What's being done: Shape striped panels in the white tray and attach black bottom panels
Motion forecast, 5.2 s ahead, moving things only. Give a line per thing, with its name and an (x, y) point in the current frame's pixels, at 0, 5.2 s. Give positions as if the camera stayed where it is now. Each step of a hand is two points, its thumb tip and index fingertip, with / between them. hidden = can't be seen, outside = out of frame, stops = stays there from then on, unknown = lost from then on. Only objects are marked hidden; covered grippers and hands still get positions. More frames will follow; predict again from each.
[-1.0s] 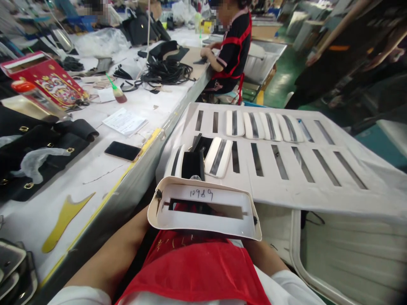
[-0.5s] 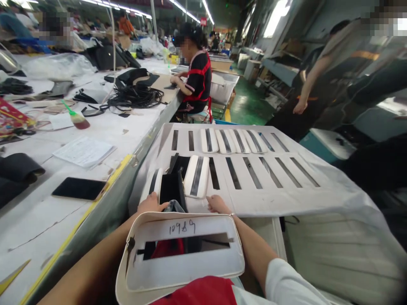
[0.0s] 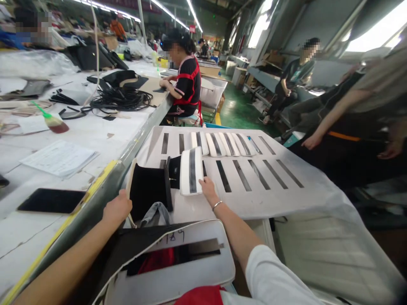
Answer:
white striped panel with black pocket: (137, 191) (172, 193)
white striped panel with black pocket: (191, 171) (219, 188)
left hand: (128, 201)/(126, 197) (111, 249)/(109, 256)

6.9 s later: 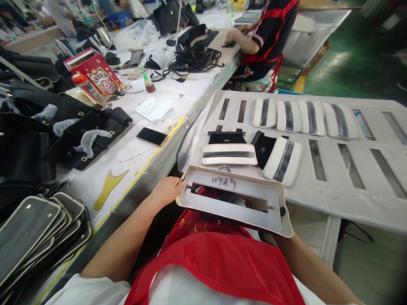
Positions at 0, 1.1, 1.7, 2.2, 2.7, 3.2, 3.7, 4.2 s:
white slotted tray marked 10989 in a bag shell: (231, 200) (225, 202) (225, 202) (225, 202) (225, 202) (225, 202) (231, 212) (229, 213)
white striped panel with black pocket: (229, 154) (229, 154) (235, 129) (348, 21) (269, 136) (235, 185) (231, 195) (234, 197)
left hand: (184, 181)/(178, 191) (195, 160)/(193, 161) (215, 135)/(212, 132) (259, 133)/(266, 110) (197, 179)/(190, 140) (174, 164)/(178, 158) (182, 181)/(180, 171) (178, 203)/(177, 188)
right hand: (266, 193)/(251, 199) (262, 171)/(260, 175) (255, 121)/(254, 119) outside unknown

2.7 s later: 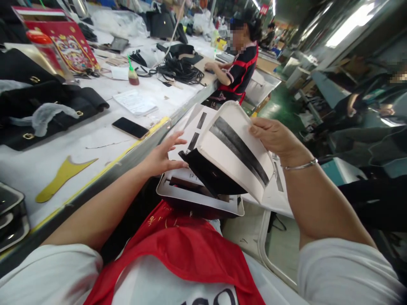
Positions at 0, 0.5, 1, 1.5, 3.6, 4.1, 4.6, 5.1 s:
white slotted tray marked 10989 in a bag shell: (198, 195) (198, 195) (205, 201) (204, 200) (186, 191) (188, 193) (189, 192) (206, 195)
white striped panel with black pocket: (239, 141) (212, 176) (207, 186) (208, 188) (199, 186) (200, 187) (199, 186) (208, 185)
left hand: (186, 166)/(184, 133) (164, 153)/(166, 150) (167, 171)/(164, 163) (164, 187)/(166, 173) (220, 207)/(228, 201) (220, 207)/(229, 200) (220, 207)/(228, 199) (206, 175)/(212, 172)

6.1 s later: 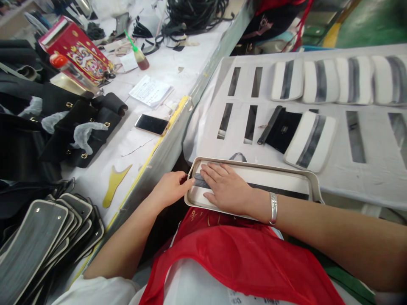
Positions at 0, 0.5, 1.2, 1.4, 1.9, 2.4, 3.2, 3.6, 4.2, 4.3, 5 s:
white slotted tray marked 10989 in a bag shell: (252, 189) (256, 190) (256, 191) (256, 192) (257, 191) (258, 191) (258, 192) (257, 191) (257, 188) (261, 188) (246, 197)
left hand: (194, 180)/(185, 188) (189, 177)/(186, 186) (192, 176)/(186, 186) (193, 181)/(189, 188) (192, 189)/(194, 186) (192, 192)/(196, 183) (195, 175)/(188, 178) (197, 177)/(189, 175) (202, 177)/(192, 172) (202, 177)/(191, 173) (217, 187)/(227, 184)

